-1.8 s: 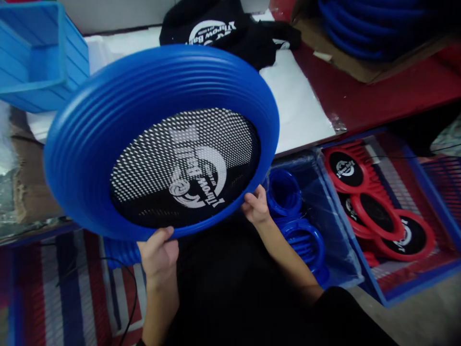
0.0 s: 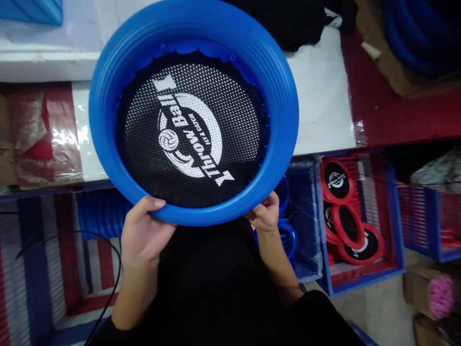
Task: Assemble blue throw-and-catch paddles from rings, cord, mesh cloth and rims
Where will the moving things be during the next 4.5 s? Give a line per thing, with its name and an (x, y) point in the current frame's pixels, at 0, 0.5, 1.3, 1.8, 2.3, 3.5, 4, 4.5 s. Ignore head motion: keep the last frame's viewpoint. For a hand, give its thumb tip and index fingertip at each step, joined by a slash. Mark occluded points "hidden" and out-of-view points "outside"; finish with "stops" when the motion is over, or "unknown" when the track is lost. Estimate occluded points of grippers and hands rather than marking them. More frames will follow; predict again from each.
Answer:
blue paddle with black mesh: (193, 120) (188, 127) (182, 129) (180, 124) (182, 128) (180, 132) (190, 125) (196, 125)
left hand: (166, 199)/(161, 180) (152, 193)/(142, 168) (158, 190)/(146, 170) (159, 189)/(145, 168) (155, 187)/(144, 166) unknown
right hand: (253, 203)/(248, 194) (241, 210)/(233, 208) (234, 191)/(228, 187) (233, 186)/(228, 177) (231, 187)/(221, 179) (234, 186)/(225, 185) (241, 182)/(238, 196) (241, 175)/(239, 185)

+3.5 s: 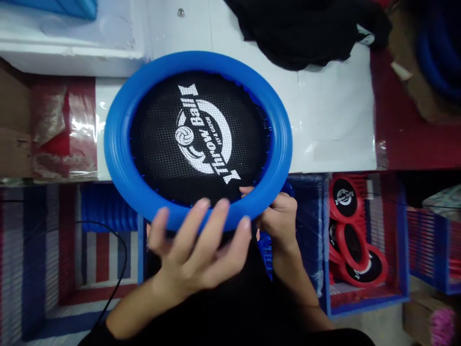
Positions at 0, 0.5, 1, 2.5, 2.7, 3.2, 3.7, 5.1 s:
blue paddle with black mesh: (198, 137) (221, 139) (221, 136) (244, 137) (241, 132) (235, 139) (222, 147) hidden
right hand: (248, 199)/(239, 197) (260, 198)/(253, 211) (259, 189)/(253, 198) (262, 194)/(247, 193) (261, 195)/(249, 198) (274, 203)/(272, 199) (254, 202)/(243, 194) unknown

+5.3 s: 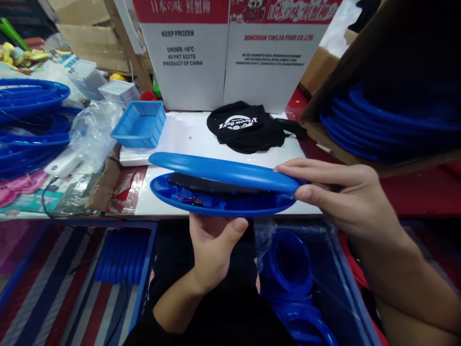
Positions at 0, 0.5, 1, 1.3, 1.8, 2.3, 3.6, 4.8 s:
blue paddle with black mesh: (227, 185) (237, 196) (242, 206) (236, 206) (233, 204) (224, 205) (215, 208) (214, 207)
left hand: (248, 218)/(220, 185) (276, 248)/(235, 203) (268, 256)/(229, 207) (278, 254)/(228, 197) (273, 251)/(219, 196) (253, 252)/(225, 202) (199, 243)/(195, 249) (193, 246)/(188, 239)
right hand: (285, 193)/(279, 171) (291, 240)/(277, 206) (288, 257)/(274, 225) (285, 258)/(268, 218) (286, 243)/(264, 214) (270, 254)/(243, 234) (211, 266)/(201, 259) (249, 230)/(252, 224)

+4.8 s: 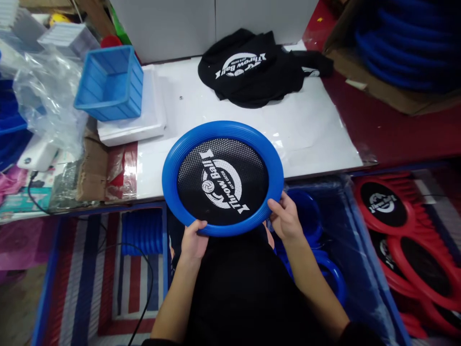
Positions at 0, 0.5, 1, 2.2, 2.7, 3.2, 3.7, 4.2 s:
blue paddle with black mesh: (223, 179) (223, 174) (224, 181) (235, 215) (236, 211) (227, 217) (221, 222) (225, 230)
left hand: (206, 222)/(199, 216) (202, 217)/(193, 208) (195, 215)/(184, 211) (204, 216)/(203, 217) (218, 233)/(217, 200) (199, 230)/(201, 208) (209, 238)/(209, 215) (221, 243)/(223, 224)
right hand: (267, 198)/(267, 191) (271, 196)/(268, 188) (267, 205)/(267, 191) (274, 218)/(260, 198) (253, 220)/(246, 207) (256, 225)/(243, 208) (242, 237)/(231, 212) (233, 246)/(233, 234)

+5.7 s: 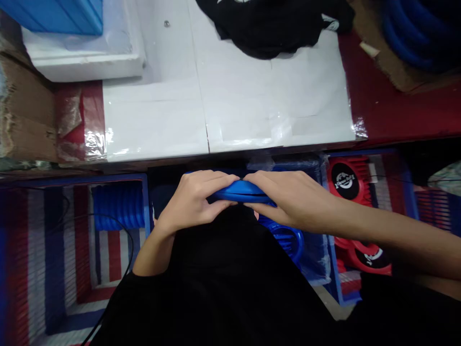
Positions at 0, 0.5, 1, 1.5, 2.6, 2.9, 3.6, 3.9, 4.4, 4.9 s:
blue paddle with black mesh: (240, 191) (242, 183) (236, 199) (239, 205) (263, 201) (267, 194) (261, 190) (263, 180) (257, 181) (258, 185)
left hand: (235, 200)/(242, 183) (237, 195)/(242, 175) (231, 220)/(237, 189) (229, 228)/(232, 193) (261, 222)/(256, 194) (260, 211)/(260, 185) (261, 202)/(262, 180) (267, 195)/(262, 171) (268, 197)/(270, 176) (235, 208)/(243, 174)
right hand: (247, 203)/(244, 190) (249, 195)/(251, 184) (261, 220)/(243, 200) (256, 239)/(248, 209) (271, 218)/(259, 210) (273, 207)/(263, 202) (268, 201)/(266, 188) (271, 193)/(273, 180) (268, 190)/(275, 185) (285, 196)/(275, 180)

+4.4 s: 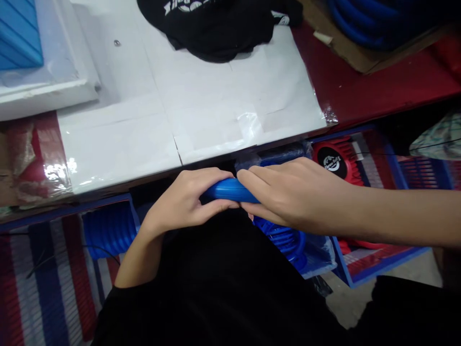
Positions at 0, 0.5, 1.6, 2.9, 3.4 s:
blue paddle with black mesh: (228, 190) (230, 193) (223, 194) (232, 213) (232, 199)
left hand: (240, 206)/(239, 183) (210, 222)/(211, 186) (204, 215)/(203, 187) (233, 240)/(233, 203) (233, 216)/(238, 192)
right hand: (240, 198)/(249, 190) (259, 199)/(248, 185) (242, 213)/(228, 181) (247, 244)/(227, 203) (239, 215)/(232, 193)

